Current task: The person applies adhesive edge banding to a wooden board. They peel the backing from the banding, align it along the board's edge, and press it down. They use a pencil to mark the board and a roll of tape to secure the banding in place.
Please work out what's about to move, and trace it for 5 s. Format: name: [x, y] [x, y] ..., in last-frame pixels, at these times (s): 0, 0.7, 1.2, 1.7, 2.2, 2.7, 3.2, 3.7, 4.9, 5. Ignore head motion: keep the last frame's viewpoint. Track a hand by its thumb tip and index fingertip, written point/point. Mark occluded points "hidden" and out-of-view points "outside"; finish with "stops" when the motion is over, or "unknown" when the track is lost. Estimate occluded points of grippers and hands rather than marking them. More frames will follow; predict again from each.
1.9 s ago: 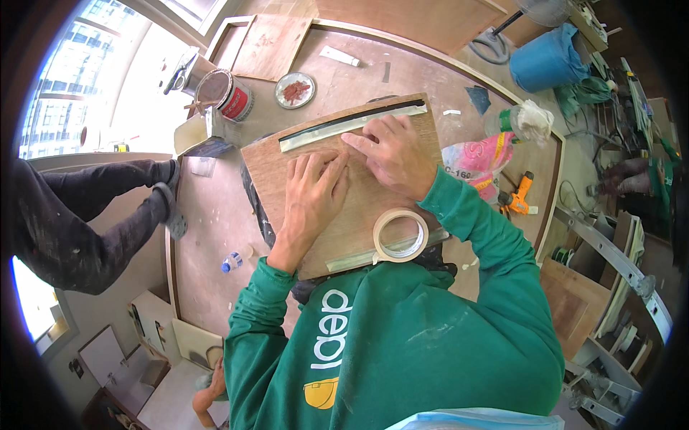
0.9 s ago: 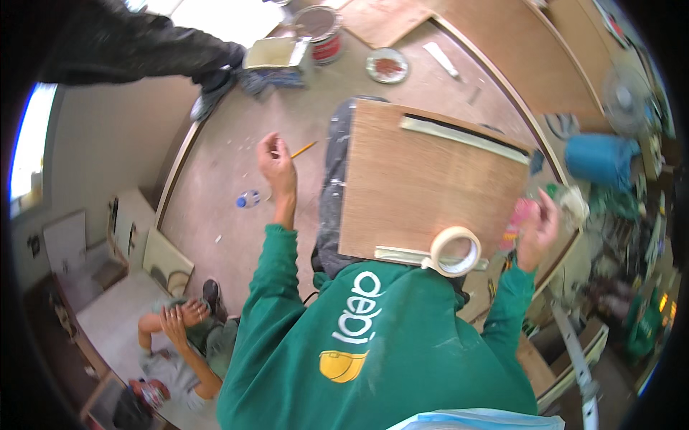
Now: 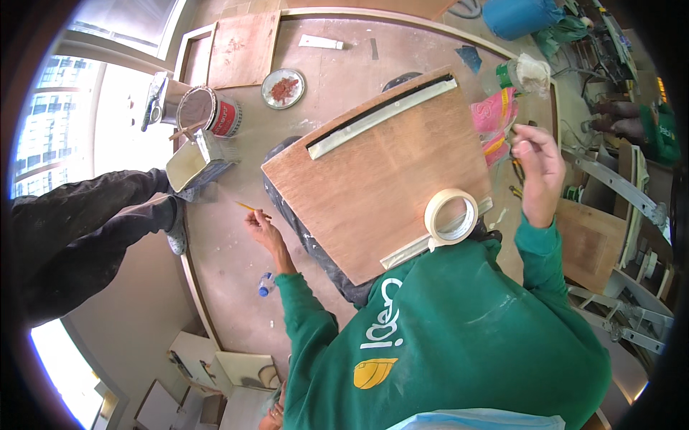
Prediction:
plywood board with taped strips: [385, 177] [375, 185] [377, 187] [372, 182] [369, 180] [377, 179] [385, 172] [382, 173] [386, 182] [385, 182]
yellow pencil: [253, 210] [391, 149] [351, 158] [373, 143] [414, 123] [417, 118] [458, 98] [473, 97] [400, 118] [391, 125]
left hand: [255, 212]/[255, 212] [322, 179]/[312, 169] [310, 162]/[308, 155] [308, 164]/[305, 157] [311, 165]/[304, 157] [361, 131]/[355, 127] [356, 133]/[351, 126] [337, 147]/[341, 134] [303, 173]/[265, 161] [305, 171]/[266, 159]
right hand: [517, 146]/[511, 128] [398, 163]/[388, 158] [361, 165]/[356, 156] [381, 149]/[382, 139] [424, 129]/[426, 120] [423, 125]/[425, 114] [465, 104]/[468, 99] [478, 104]/[473, 99] [416, 125]/[403, 120] [406, 132]/[392, 128]

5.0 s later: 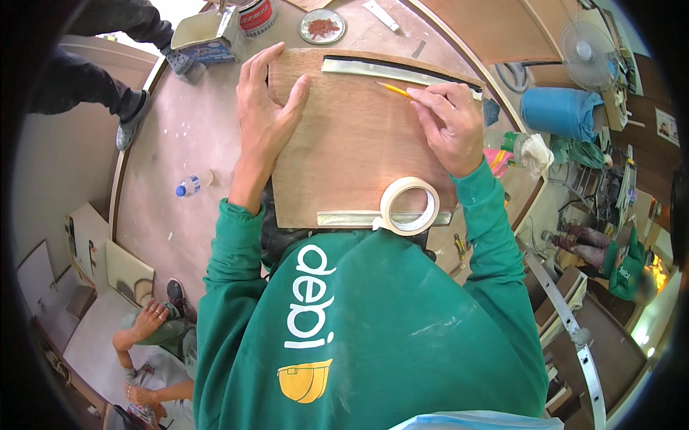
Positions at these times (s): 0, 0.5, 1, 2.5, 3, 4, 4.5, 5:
plywood board with taped strips: [366, 140] [361, 134] [360, 130] [366, 134] [375, 129] [369, 135] [389, 114] [370, 129]
yellow pencil: [406, 94] [358, 77] [392, 80] [453, 104] [482, 115] [482, 118] [424, 159] [207, 99]
left hand: [306, 78]/[282, 45] [307, 73]/[283, 41] [307, 72]/[284, 40] [343, 84]/[362, 70] [309, 79]/[308, 61] [318, 77]/[317, 71] [376, 162]/[374, 130] [186, 124]/[192, 111]
right hand: [417, 105]/[410, 90] [374, 88]/[362, 74] [400, 88]/[394, 75] [451, 101]/[453, 87] [466, 105]/[475, 97] [469, 100]/[472, 95] [427, 162]/[419, 132] [452, 124]/[484, 96]

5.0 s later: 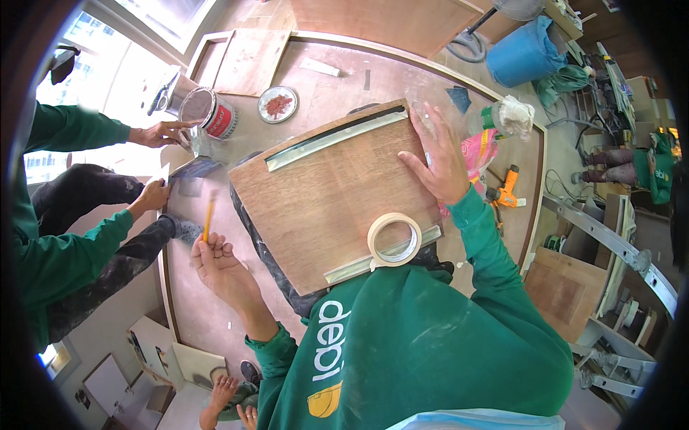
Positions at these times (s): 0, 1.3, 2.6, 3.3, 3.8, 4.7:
plywood board with taped strips: [339, 193] [344, 195] [332, 148] [308, 174] [317, 181] [317, 171]
yellow pencil: [208, 223] [253, 230] [166, 109] [184, 125] [281, 189] [286, 200]
roll of masking tape: [394, 240] [391, 227] [482, 185] [479, 197] [469, 185] [427, 178]
left hand: [201, 247]/[201, 235] [268, 230]/[264, 243] [209, 98]/[197, 120] [211, 128]/[202, 143] [273, 217]/[268, 215] [298, 216]/[260, 195]
right hand: [406, 151]/[420, 109] [401, 201]/[395, 187] [460, 180]/[449, 174] [464, 182]/[454, 179] [455, 170]/[445, 166] [432, 166]/[422, 161]

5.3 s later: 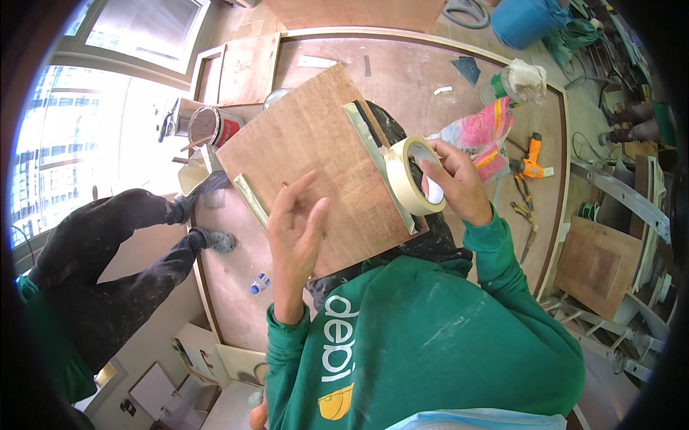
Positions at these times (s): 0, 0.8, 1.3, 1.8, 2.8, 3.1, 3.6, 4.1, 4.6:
roll of masking tape: [417, 176] [420, 181] [440, 178] [452, 205] [441, 238] [441, 237] [436, 244] stops
left hand: [326, 203]/[308, 174] [380, 140]/[378, 143] [384, 177]/[401, 140] [375, 131]/[377, 125] [342, 95]/[338, 91] [340, 95]/[334, 89] [331, 102]/[334, 92] [329, 109]/[337, 93] [331, 92]/[316, 107]
right hand: [419, 161]/[410, 157] [419, 206]/[431, 172] [453, 166]/[435, 156] [456, 186]/[440, 156] [455, 222]/[443, 210] [455, 222]/[442, 209] [448, 229]/[438, 217] stops

